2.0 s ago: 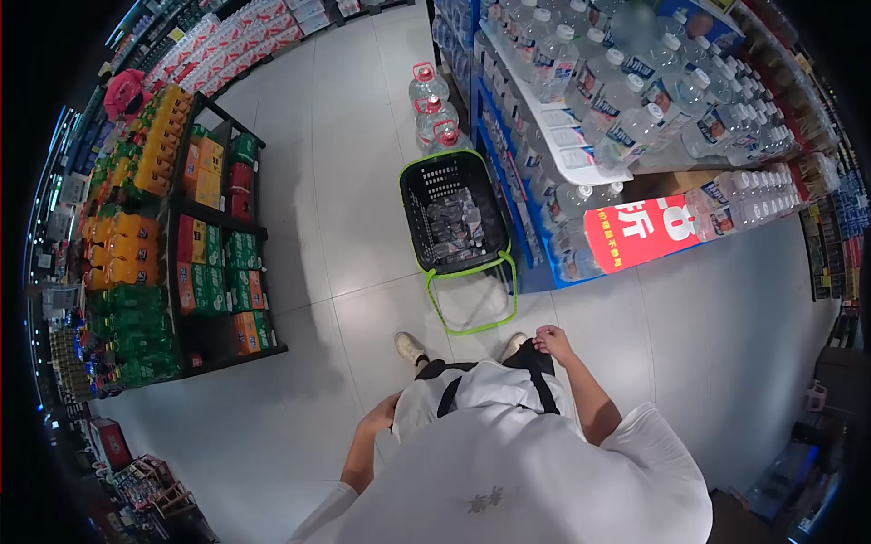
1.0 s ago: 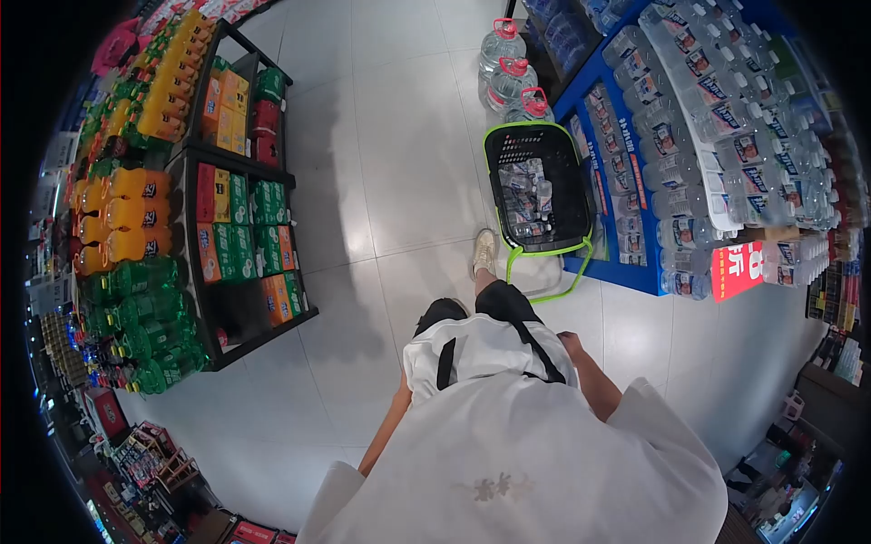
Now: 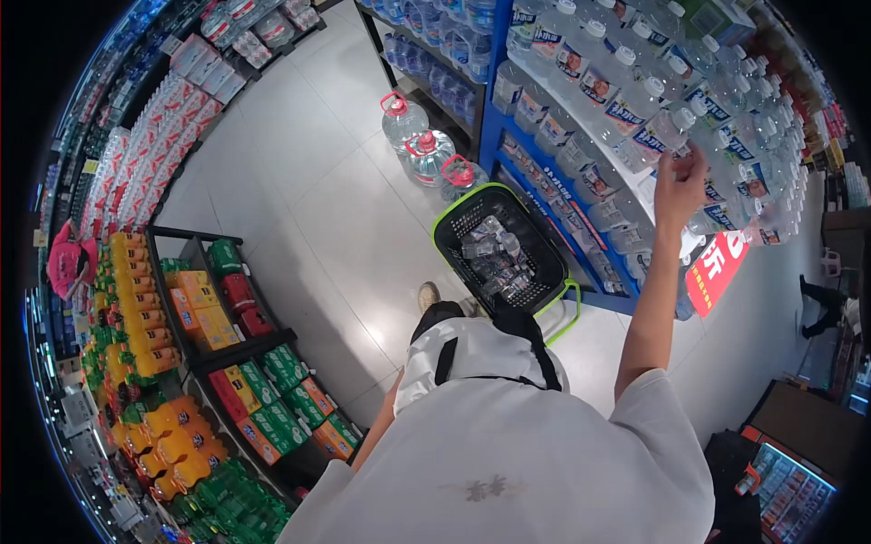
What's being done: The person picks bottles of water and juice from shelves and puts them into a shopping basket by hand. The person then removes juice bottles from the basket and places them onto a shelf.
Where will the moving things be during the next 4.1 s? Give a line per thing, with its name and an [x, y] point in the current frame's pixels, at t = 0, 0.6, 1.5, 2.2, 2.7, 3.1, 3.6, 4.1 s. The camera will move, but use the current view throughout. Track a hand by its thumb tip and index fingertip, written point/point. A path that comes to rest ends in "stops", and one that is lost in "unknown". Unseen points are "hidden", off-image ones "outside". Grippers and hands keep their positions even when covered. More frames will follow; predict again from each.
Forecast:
clear drink bottle with white cap and blue label: [660, 136] [684, 147] [655, 223] [544, 269] [493, 267] [467, 274] [491, 294] [502, 292]
left hand: [419, 373]/[415, 365] [370, 337]/[370, 331] [405, 343]/[403, 336] [417, 356]/[416, 349] [428, 275]/[430, 269] [464, 245]/[480, 256] [461, 307]/[463, 313] [451, 317]/[452, 321]
right hand: [666, 151]/[687, 141] [658, 132]/[686, 147] [644, 256]/[631, 254] [530, 304]/[519, 298] [491, 306]/[475, 299] [471, 290]/[451, 301] [497, 293]/[496, 308] [496, 292]/[507, 302]

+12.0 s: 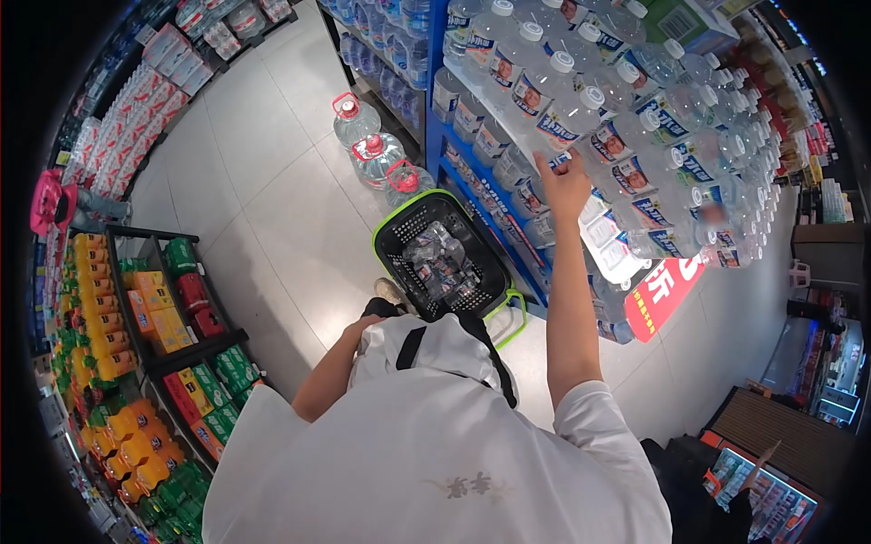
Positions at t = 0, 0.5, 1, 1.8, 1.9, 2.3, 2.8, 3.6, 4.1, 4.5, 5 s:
clear drink bottle with white cap and blue-orange label: [565, 125] [565, 127] [562, 128] [474, 206] [450, 228] [413, 258] [423, 284] [425, 305] [425, 309] stops
right hand: [537, 158]/[568, 152] [541, 159]/[569, 151] [538, 161]/[566, 148] [483, 263]/[491, 245] [508, 259]/[511, 249] [571, 180]/[575, 190] stops

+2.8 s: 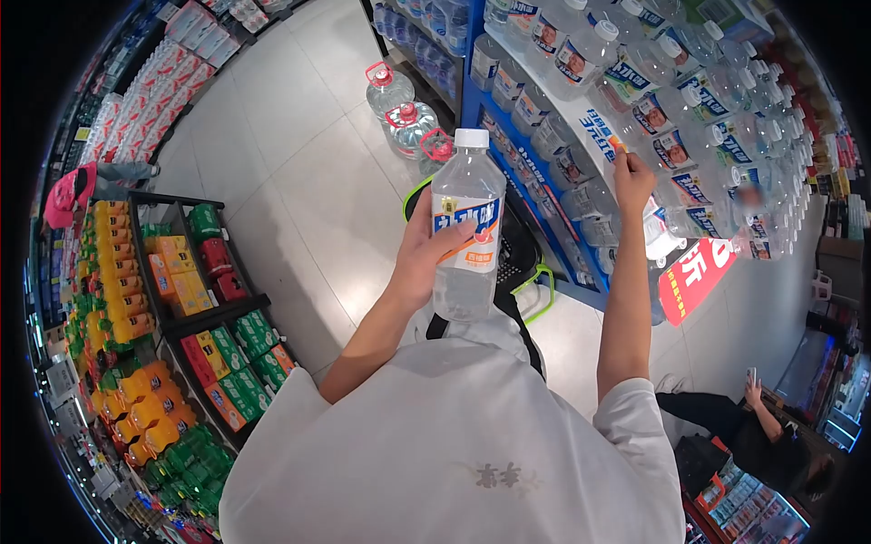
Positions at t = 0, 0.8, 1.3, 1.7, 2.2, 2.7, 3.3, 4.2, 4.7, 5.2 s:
clear drink bottle with white cap and blue-orange label: [467, 228] [469, 249] [469, 253] [467, 254] [467, 259] [471, 261] [475, 263] stops
left hand: [470, 223]/[460, 182] [455, 257]/[465, 206] [457, 249]/[467, 210] [453, 263]/[465, 212] [460, 248]/[463, 212] [455, 274]/[468, 212] [461, 273]/[470, 216] [453, 266]/[470, 215] [467, 277]/[472, 219] [449, 272]/[458, 215]

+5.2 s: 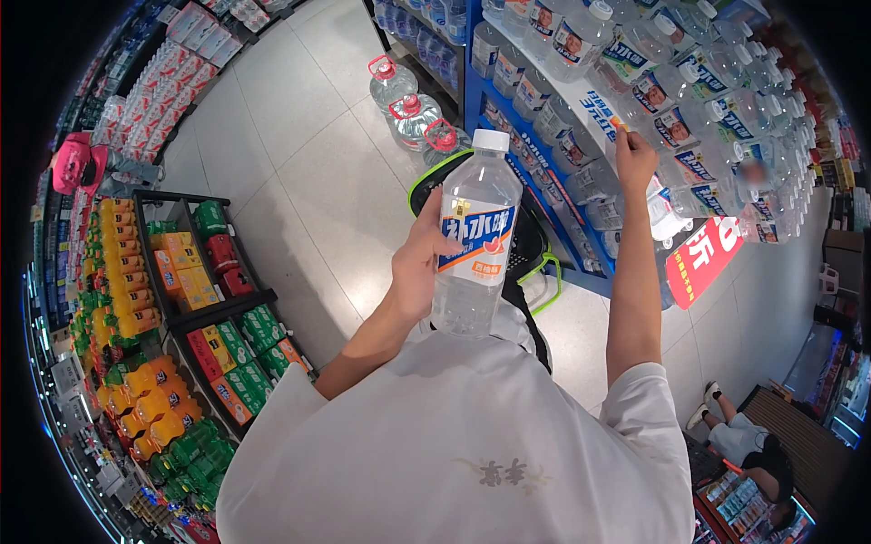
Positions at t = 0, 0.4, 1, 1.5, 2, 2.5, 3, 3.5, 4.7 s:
left hand: [449, 240]/[458, 188] [447, 223]/[471, 188] [455, 235]/[470, 192] [466, 238]/[474, 196] [466, 239]/[474, 194] [460, 243]/[471, 193] [466, 255]/[479, 197] [466, 255]/[480, 198] [467, 253]/[473, 194]

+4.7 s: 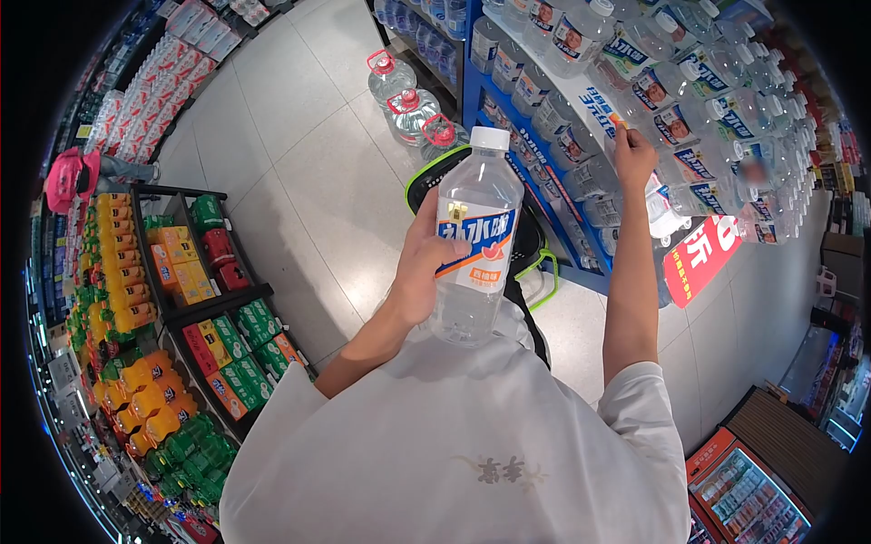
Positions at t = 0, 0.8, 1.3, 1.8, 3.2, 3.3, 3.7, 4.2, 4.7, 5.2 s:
clear drink bottle with white cap and blue-orange label: [476, 238] [477, 240] [485, 244] [484, 242] [489, 246] [494, 246] [489, 243] [493, 242] stops
left hand: [462, 247]/[470, 187] [445, 223]/[471, 187] [470, 250]/[481, 194] [459, 259]/[478, 193] [490, 247]/[482, 194] [496, 250]/[479, 189] [493, 256]/[479, 187] [490, 263]/[482, 188] [501, 260]/[484, 188] [494, 260]/[487, 191]

